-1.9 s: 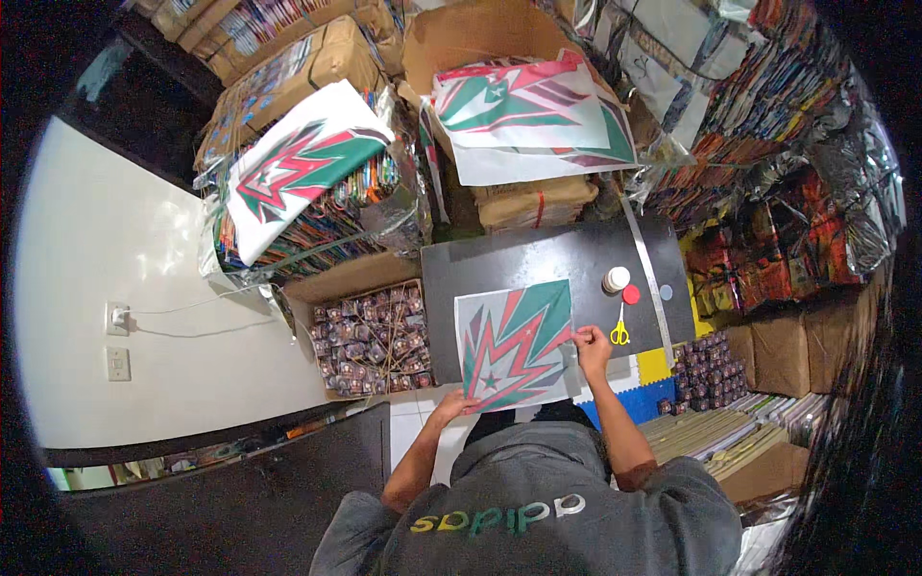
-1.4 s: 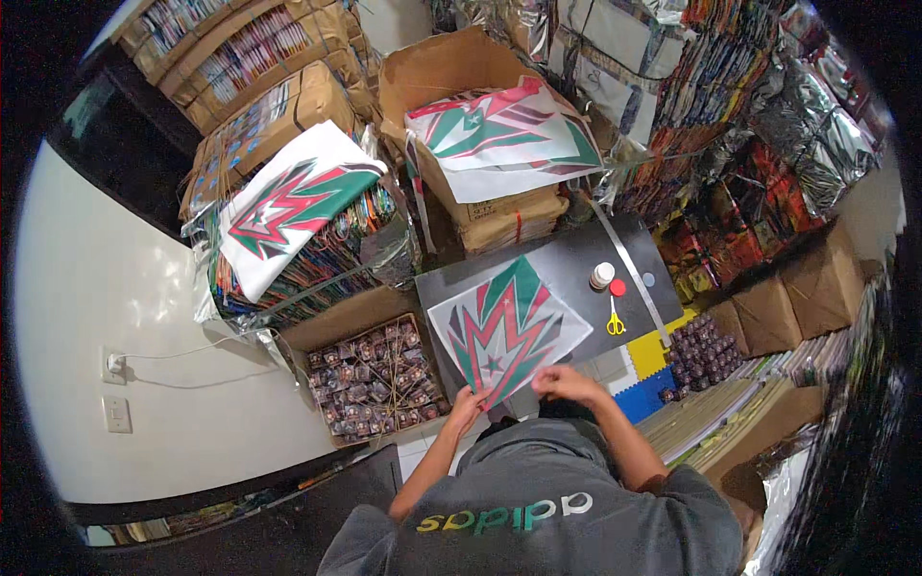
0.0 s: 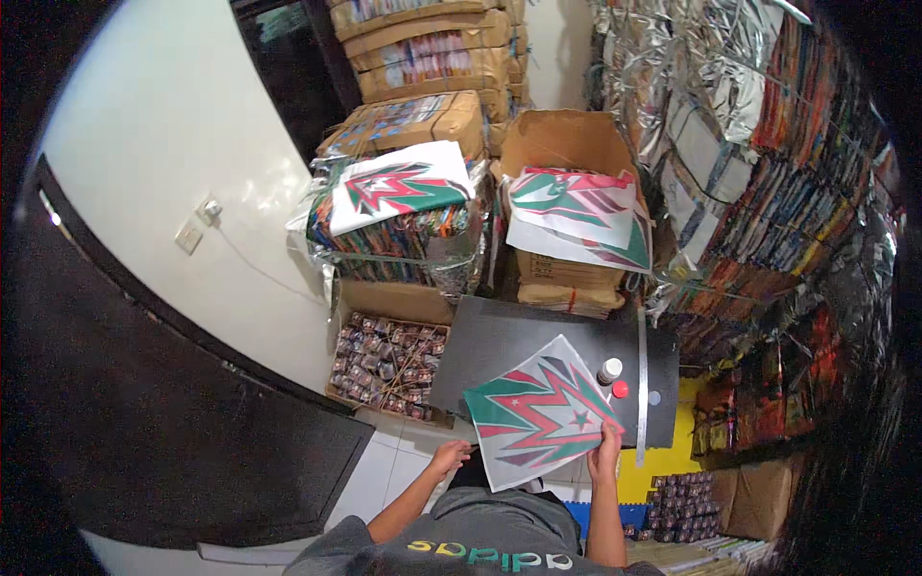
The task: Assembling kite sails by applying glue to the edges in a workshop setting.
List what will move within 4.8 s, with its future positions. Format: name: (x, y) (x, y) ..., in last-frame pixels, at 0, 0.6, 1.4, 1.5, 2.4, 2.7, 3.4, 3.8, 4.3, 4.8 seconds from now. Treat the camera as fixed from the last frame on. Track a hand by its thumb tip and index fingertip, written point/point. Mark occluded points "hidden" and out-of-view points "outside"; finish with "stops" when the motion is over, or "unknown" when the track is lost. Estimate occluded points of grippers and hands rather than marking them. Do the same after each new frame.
diamond kite with red and green starburst: (545, 413) (482, 358) (474, 249) (503, 230) (560, 162) stops
white sail sheet with starred pink stripe and green points: (573, 207) (573, 207) (573, 207) (573, 207) (573, 207) (573, 207) (573, 207) (562, 131) (467, 126) (470, 322)
left hand: (466, 443)/(470, 443) (433, 420)/(438, 419) (451, 382)/(456, 385) (458, 381)/(463, 383) (460, 385)/(464, 389) (476, 369)/(479, 374) (487, 368)/(491, 371) (483, 372)/(488, 372) (433, 332)/(452, 338) (444, 378)/(452, 358)
right hand: (605, 422)/(601, 414) (560, 369)/(553, 361) (579, 288)/(562, 280) (607, 275)/(593, 266) (630, 162)/(628, 168) (642, 190)/(641, 194) (621, 225)/(617, 231) (612, 121)/(603, 119) (473, 226)/(470, 219) (437, 400)/(440, 396)

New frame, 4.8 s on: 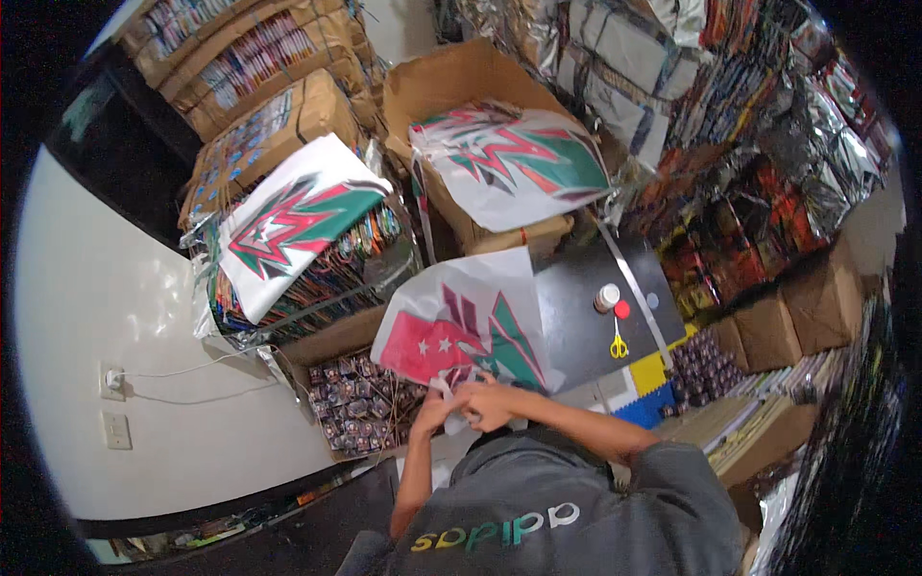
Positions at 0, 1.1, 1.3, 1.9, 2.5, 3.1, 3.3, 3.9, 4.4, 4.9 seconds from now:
white sail sheet with starred pink stripe and green points: (462, 330) (395, 383) (411, 381) (392, 389) (385, 400) (386, 412) (396, 403) (406, 375) (440, 373) (468, 379)
left hand: (462, 395)/(451, 368) (403, 407)/(415, 393) (419, 400)/(429, 387) (395, 420)/(400, 404) (399, 428)/(409, 413) (397, 434)/(408, 416) (397, 429)/(409, 410) (409, 402)/(421, 391) (434, 394)/(448, 384) (459, 375)/(475, 372)
right hand: (473, 423)/(472, 416) (536, 370)/(531, 350) (535, 411)/(529, 396) (510, 416)/(501, 408) (464, 390)/(453, 371) (466, 348)/(458, 321) (494, 452)/(481, 450) (517, 443)/(510, 432) (553, 418)/(544, 408) (567, 392)/(566, 385)

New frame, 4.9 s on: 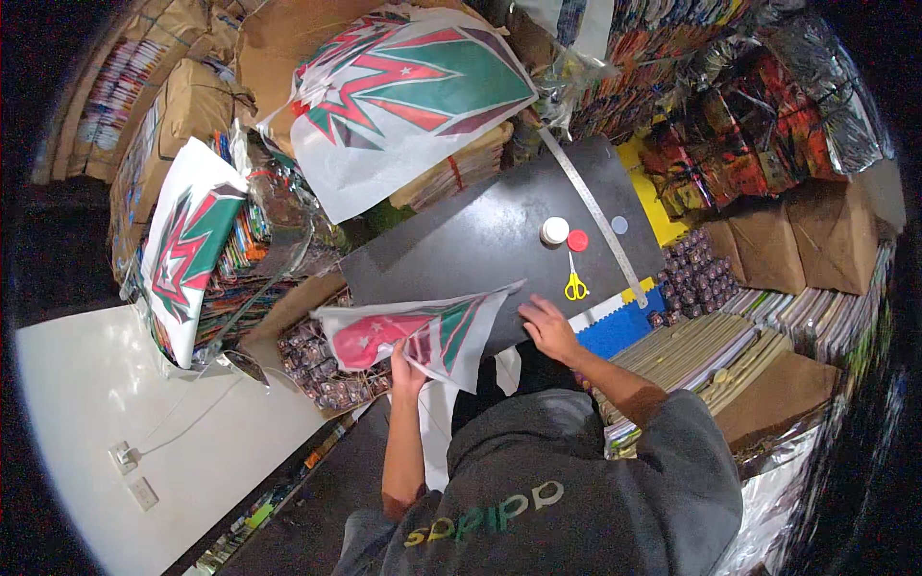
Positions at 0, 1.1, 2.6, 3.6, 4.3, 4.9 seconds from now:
white sail sheet with starred pink stripe and green points: (418, 333) (362, 322) (445, 275) (453, 293) stops
left hand: (403, 335)/(421, 327) (354, 343)/(366, 322) (371, 316)/(386, 309) (406, 334)/(379, 334) (439, 309)/(413, 286) (444, 310)/(416, 286)
right hand: (521, 343)/(522, 332) (453, 361)/(446, 320) (507, 308)/(523, 286) (516, 282)/(526, 255) (477, 286)/(469, 255) (482, 284)/(476, 254)

